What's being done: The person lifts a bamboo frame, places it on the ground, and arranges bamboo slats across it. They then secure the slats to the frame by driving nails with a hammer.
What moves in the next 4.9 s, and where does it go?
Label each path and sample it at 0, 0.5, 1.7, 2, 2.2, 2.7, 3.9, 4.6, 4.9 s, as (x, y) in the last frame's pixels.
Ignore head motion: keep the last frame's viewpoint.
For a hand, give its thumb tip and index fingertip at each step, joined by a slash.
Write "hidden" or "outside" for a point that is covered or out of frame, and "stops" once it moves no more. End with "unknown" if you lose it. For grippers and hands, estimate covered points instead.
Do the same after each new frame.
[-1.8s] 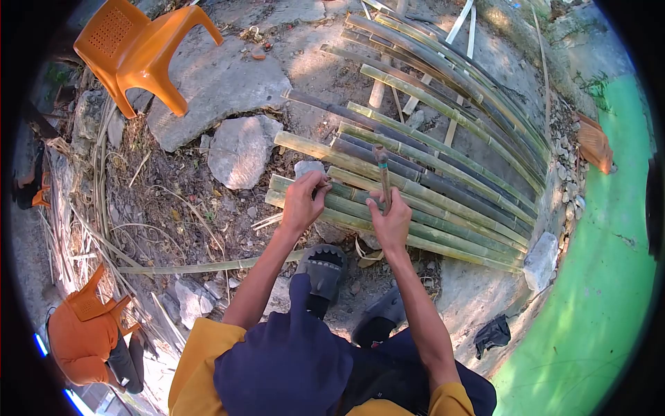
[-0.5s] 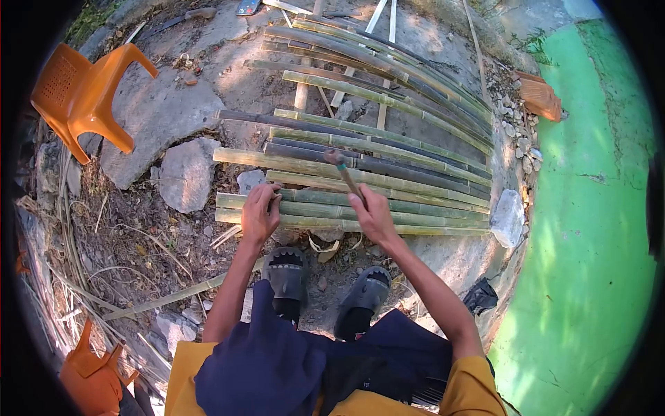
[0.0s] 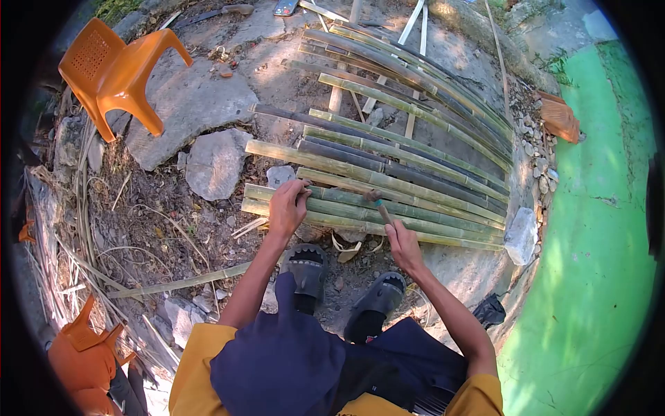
claw hammer with teal grip: (386, 216) (358, 215) (364, 197) (373, 203) (376, 202) (398, 209) (354, 217) stops
short green bamboo slat: (416, 213) (412, 212) (412, 211) (413, 213) (417, 214) (428, 221) (418, 218) stops
left hand: (307, 190)/(305, 185) (308, 189)/(301, 186) (311, 195)/(302, 189) (313, 205)/(306, 198) (318, 204)/(311, 198) (330, 208)/(321, 202) (321, 212)/(314, 204) stops
right hand: (388, 222)/(392, 229) (362, 223)/(367, 225) (348, 209)/(362, 210) (357, 218)/(374, 212) (362, 217)/(378, 209) (388, 225)/(400, 212) (353, 226)/(357, 226) (356, 226)/(362, 230) (352, 230)/(358, 234)

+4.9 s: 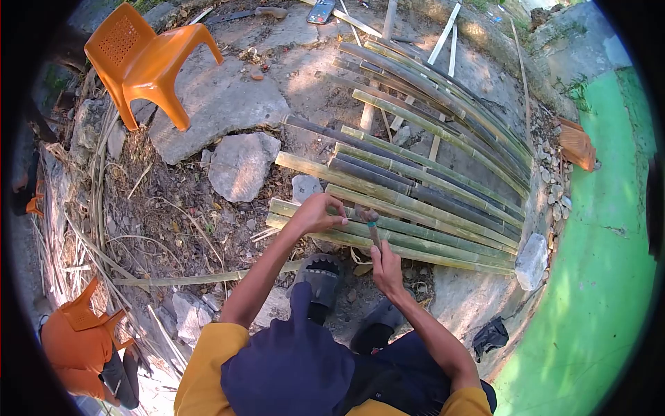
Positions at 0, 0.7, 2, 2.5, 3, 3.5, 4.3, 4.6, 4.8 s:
claw hammer with teal grip: (375, 235) (372, 221) (384, 211) (375, 206) (375, 204) (370, 204) (378, 242) (375, 241) (370, 243)
short green bamboo slat: (436, 236) (419, 233) (429, 233) stops
small metal nail: hidden (351, 231) (351, 214) hidden hidden hidden (350, 215) stops
left hand: (345, 222)/(340, 215) (349, 230)/(344, 223) (344, 216)/(347, 211) (344, 215)/(350, 206) (344, 217)/(344, 200) (346, 216)/(348, 206) stops
right hand: (373, 245)/(378, 249) (359, 227)/(360, 229) (360, 218)/(376, 212) (355, 213)/(369, 208) (355, 210)/(369, 210) (352, 211)/(366, 207) (374, 250)/(374, 244) stops

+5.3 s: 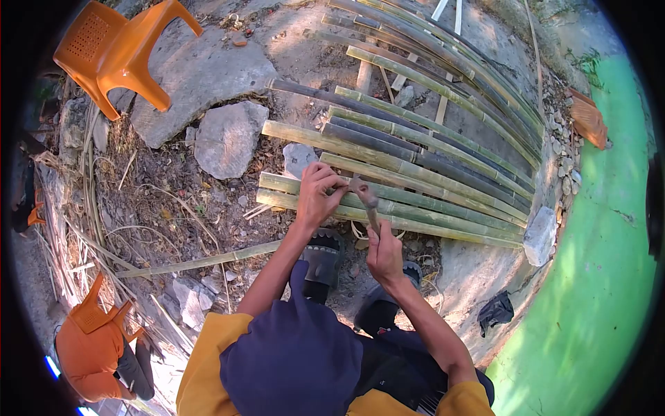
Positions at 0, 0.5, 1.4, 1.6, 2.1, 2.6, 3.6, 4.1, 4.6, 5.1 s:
claw hammer with teal grip: (373, 216) (379, 218) (381, 220) (372, 211) (368, 211) (377, 215) (375, 198) (376, 187) (407, 199) (363, 215)
short green bamboo slat: (434, 204) (434, 206) (436, 207) (435, 206) (434, 205) (434, 206) (446, 210) (438, 211) (443, 211) (437, 210)
right hand: (370, 227)/(373, 222) (373, 227)/(374, 221) (372, 230)/(376, 226) (371, 225)/(375, 221) (366, 224)/(371, 220) (367, 228)/(371, 224) (357, 214)/(374, 202) (359, 201)/(374, 192) (393, 209)/(406, 205) (366, 224)/(367, 218)

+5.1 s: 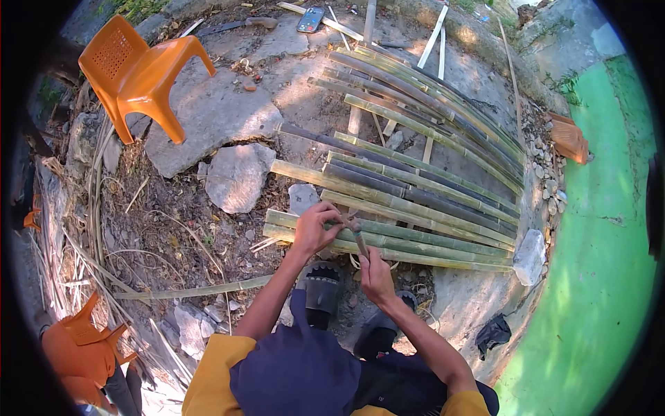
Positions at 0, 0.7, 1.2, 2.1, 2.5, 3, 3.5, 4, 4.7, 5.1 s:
claw hammer with teal grip: (362, 245) (358, 247) (366, 247) (361, 246) (360, 248) (372, 259) (377, 241) (362, 211) (364, 212) (372, 244)
right hand: (364, 253)/(364, 248) (359, 258)/(362, 252) (363, 258)/(365, 253) (363, 256)/(365, 249) (362, 259)/(364, 252) (364, 266)/(366, 258) (365, 248)/(372, 246) (346, 218)/(358, 220) (355, 218)/(361, 220) (369, 257)/(369, 250)

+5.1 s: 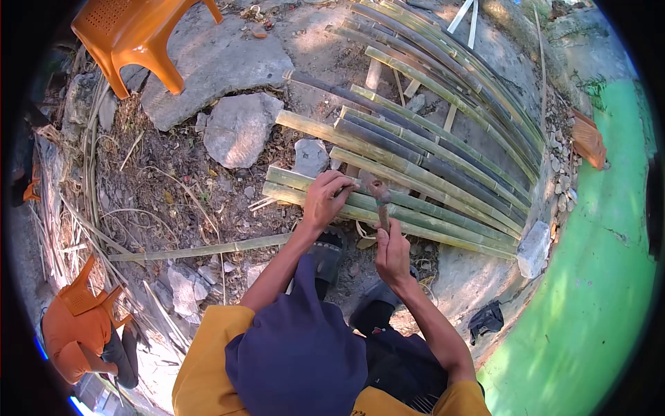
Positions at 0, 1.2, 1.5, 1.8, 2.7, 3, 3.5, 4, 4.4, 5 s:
claw hammer with teal grip: (383, 214) (393, 218) (390, 217) (373, 213) (386, 211) (376, 208) (393, 199) (412, 204) (371, 205) (368, 208)
right hand: (379, 228)/(380, 220) (383, 228)/(384, 221) (379, 228)/(380, 221) (372, 225)/(374, 219) (377, 224)/(379, 217) (373, 221)/(376, 214) (388, 212)/(389, 210) (407, 213)/(406, 216) (370, 217)/(370, 212) (367, 221)/(370, 217)

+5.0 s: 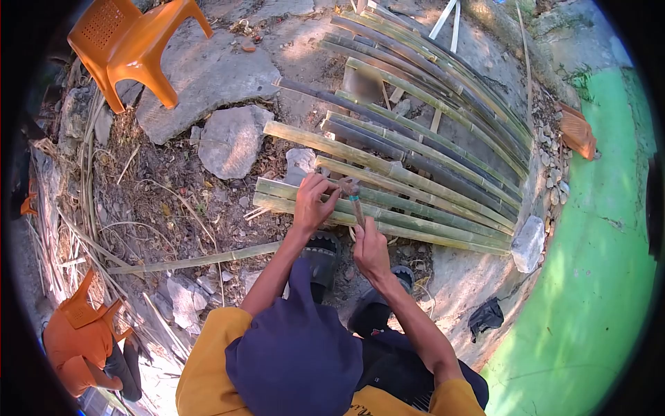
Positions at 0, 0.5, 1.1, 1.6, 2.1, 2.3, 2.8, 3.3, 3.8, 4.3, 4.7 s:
claw hammer with teal grip: (359, 211) (373, 206) (438, 213) (451, 245) (477, 267) (472, 281) (448, 258) (453, 255) (455, 261) (420, 290) (387, 269)
short green bamboo slat: (421, 211) (422, 212) (431, 213) (434, 216) (428, 212) (429, 212) (438, 215) stops
left hand: (337, 189)/(334, 187) (338, 189)/(335, 186) (339, 188)/(335, 183) (339, 193)/(334, 184) (325, 172)/(311, 168) (333, 173)/(326, 169) (334, 176)/(331, 170) (342, 178)/(336, 170) (342, 178)/(339, 173) (347, 181)/(343, 174) (351, 182)/(345, 174)
right hand: (358, 224)/(361, 221) (370, 219)/(371, 219) (431, 219)/(436, 220) (444, 247)/(450, 249) (470, 271)/(476, 272) (463, 279)/(467, 280) (451, 240)/(451, 247) (454, 235)/(460, 242) (456, 244)/(456, 251) (417, 294)/(421, 287) (371, 263)/(372, 249)

